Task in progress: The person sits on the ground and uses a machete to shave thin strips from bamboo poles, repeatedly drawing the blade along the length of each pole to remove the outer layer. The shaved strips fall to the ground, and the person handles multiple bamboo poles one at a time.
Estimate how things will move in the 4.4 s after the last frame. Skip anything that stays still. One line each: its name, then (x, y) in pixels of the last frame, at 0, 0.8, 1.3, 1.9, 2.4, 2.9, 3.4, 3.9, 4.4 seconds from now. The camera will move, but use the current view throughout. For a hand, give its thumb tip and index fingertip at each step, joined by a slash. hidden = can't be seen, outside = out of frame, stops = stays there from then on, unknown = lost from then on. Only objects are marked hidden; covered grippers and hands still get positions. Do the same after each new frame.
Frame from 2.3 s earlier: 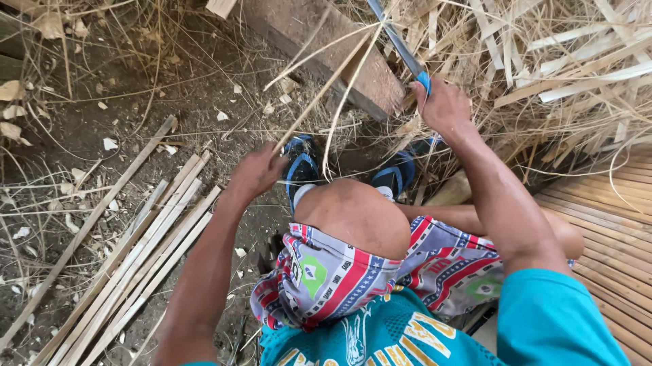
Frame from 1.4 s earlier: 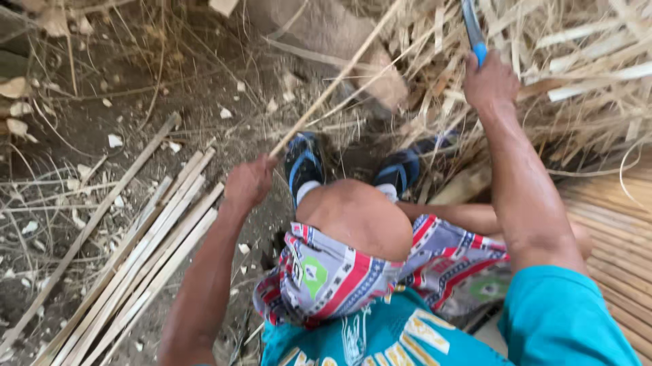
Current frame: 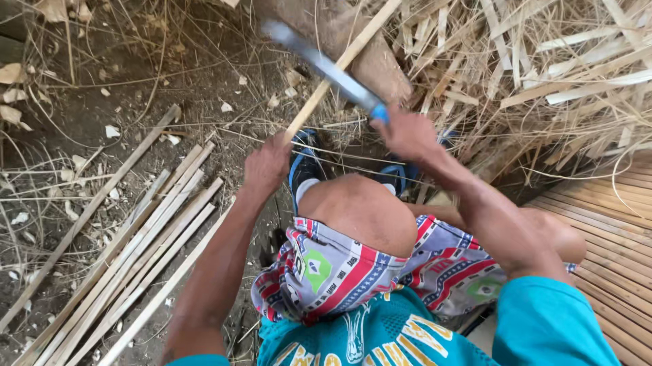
machete with blue handle: (334, 73) (371, 47) (457, 31) (324, 108) (429, 40) (426, 45) (405, 49) (464, 28) (483, 26)
long bamboo strip: (290, 132) (282, 122) (275, 142) (291, 137) (322, 97) (282, 141) (304, 117) (275, 137) (280, 151)
left hand: (289, 148)/(281, 139) (278, 151)/(268, 150) (267, 158)/(257, 161) (283, 146)/(280, 149) (332, 107)/(317, 94) (276, 158)/(272, 147) (304, 130)/(305, 126) (268, 160)/(263, 152) (273, 161)/(261, 153)
right hand: (376, 123)/(395, 119) (409, 99)/(420, 93) (452, 71)/(466, 79) (371, 147)/(389, 140) (436, 79)/(452, 86) (434, 76)/(448, 89) (416, 87)/(428, 92) (463, 52)/(470, 64) (474, 48)/(482, 67)

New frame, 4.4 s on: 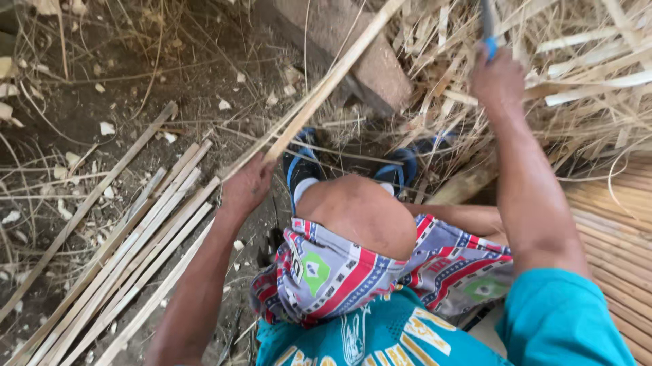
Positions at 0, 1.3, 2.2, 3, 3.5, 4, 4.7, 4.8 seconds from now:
machete with blue handle: (487, 22) (368, 122) (430, 34) (364, 46) (438, 34) (484, 19) (395, 39) (464, 27)
long bamboo strip: (278, 148) (276, 137) (271, 157) (295, 109) (279, 139) (276, 155) (282, 129) (282, 138)
left hand: (272, 158)/(259, 151) (267, 135)/(245, 105) (264, 171)/(254, 164) (287, 135)/(282, 103) (270, 150)/(263, 149) (269, 167)/(263, 169) (276, 150)/(266, 148) (274, 151)/(266, 151)
right hand: (477, 46)/(485, 65) (413, 149)/(427, 138) (437, 68)/(453, 74) (395, 96)/(412, 95) (437, 60)/(452, 62) (479, 40)/(483, 55) (428, 88)/(441, 89) (465, 59)/(483, 68)

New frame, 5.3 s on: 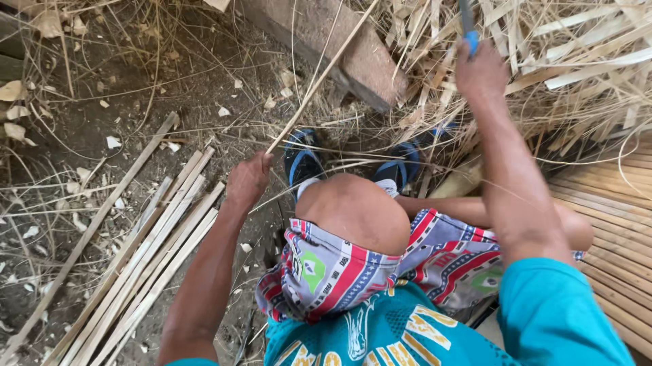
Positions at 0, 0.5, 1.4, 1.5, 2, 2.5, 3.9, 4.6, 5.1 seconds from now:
machete with blue handle: (467, 18) (306, 109) (399, 39) (394, 38) (383, 42) (458, 26) (331, 57) (309, 113) (419, 42)
long bamboo strip: (276, 143) (293, 126) (306, 94) (307, 95) (277, 136) (283, 151) (284, 131) (289, 128) (292, 135)
left hand: (269, 157)/(265, 160) (290, 137)/(283, 145) (306, 96)/(301, 98) (307, 96)/(314, 107) (275, 147)/(270, 135) (273, 163)/(269, 154) (280, 148)/(281, 149) (276, 144)/(275, 144) (283, 159)/(271, 139)
right hand: (455, 47)/(461, 62) (355, 147)/(373, 136) (412, 74)/(428, 77) (405, 77)/(421, 80) (405, 83)/(424, 84) (454, 48)/(464, 58) (371, 109)/(383, 108) (357, 143)/(375, 132) (429, 85)/(445, 93)

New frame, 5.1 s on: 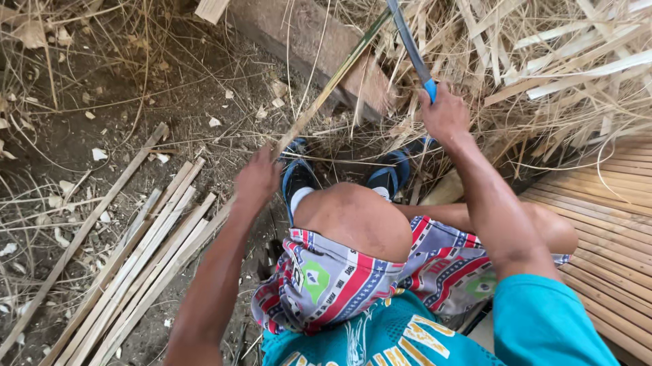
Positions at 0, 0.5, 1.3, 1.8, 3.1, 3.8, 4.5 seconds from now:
machete with blue handle: (412, 48) (438, 46) (372, 49) (306, 120) (304, 121) (407, 38) (395, 46)
long bamboo strip: (286, 140) (319, 143) (308, 107) (273, 152) (279, 139) (269, 151) (272, 146)
left hand: (278, 165)/(265, 145) (311, 147)/(307, 145) (306, 120)/(300, 107) (265, 167)/(258, 164) (271, 153)/(263, 158) (263, 164)/(261, 161) (268, 168)/(264, 156)
right hand: (422, 90)/(438, 98) (443, 82)/(452, 90) (388, 99)/(401, 102) (368, 140)/(382, 136) (360, 141)/(373, 129) (416, 76)/(433, 84) (406, 77)/(426, 79)

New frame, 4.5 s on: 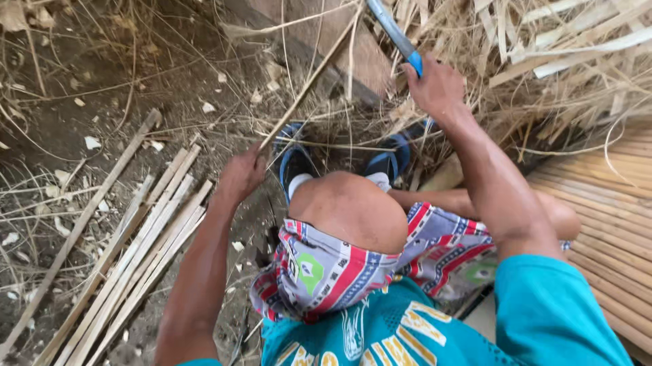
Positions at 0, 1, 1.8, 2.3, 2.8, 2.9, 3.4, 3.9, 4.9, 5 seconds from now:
machete with blue handle: (394, 34) (407, 29) (289, 129) (415, 23) (427, 18) (436, 9) (372, 29) (402, 29) (310, 97) (311, 97)
long bamboo strip: (269, 139) (278, 139) (270, 135) (318, 92) (323, 104) (326, 93) (293, 115) (278, 140) (275, 131) (271, 132)
left hand: (265, 162)/(262, 150) (274, 147)/(263, 150) (265, 147)/(260, 143) (313, 110)/(306, 97) (315, 114)/(310, 110) (316, 102)/(311, 91) (299, 137)/(285, 121) (273, 155)/(263, 150) (268, 146)/(263, 144) (264, 150)/(265, 145)
right hand: (406, 66)/(426, 68) (423, 70)/(441, 77) (350, 136)/(365, 129) (418, 67)/(430, 74) (425, 53)/(432, 63) (430, 33)/(438, 46) (389, 79)/(403, 77) (409, 73)/(420, 79) (360, 131)/(376, 116) (363, 132)/(375, 106)

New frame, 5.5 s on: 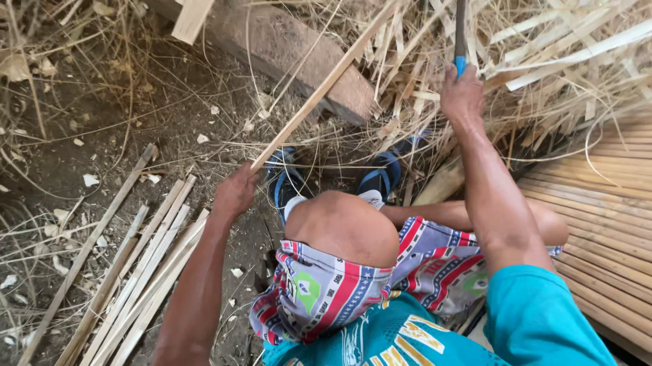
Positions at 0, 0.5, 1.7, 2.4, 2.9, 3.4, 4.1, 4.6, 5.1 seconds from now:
machete with blue handle: (461, 34) (328, 67) (424, 31) (370, 52) (299, 117) (300, 117) (350, 61) (438, 27) (365, 24)
long bamboo strip: (261, 161) (276, 143) (245, 168) (258, 176) (291, 126) (275, 147) (276, 147) (267, 148) (260, 142)
left hand: (258, 176)/(251, 167) (272, 158)/(264, 152) (237, 188)/(230, 181) (258, 182)/(249, 185) (293, 135)/(284, 135) (273, 154)/(272, 161) (275, 161)/(264, 160) (270, 157)/(258, 154) (271, 147)/(259, 129)
right hand: (446, 70)/(450, 78) (363, 128)/(377, 122) (422, 78)/(440, 81) (390, 99)/(408, 101) (348, 147)/(365, 135) (350, 148)/(364, 136) (392, 108)/(403, 103) (432, 76)/(443, 80) (387, 82)/(398, 75)

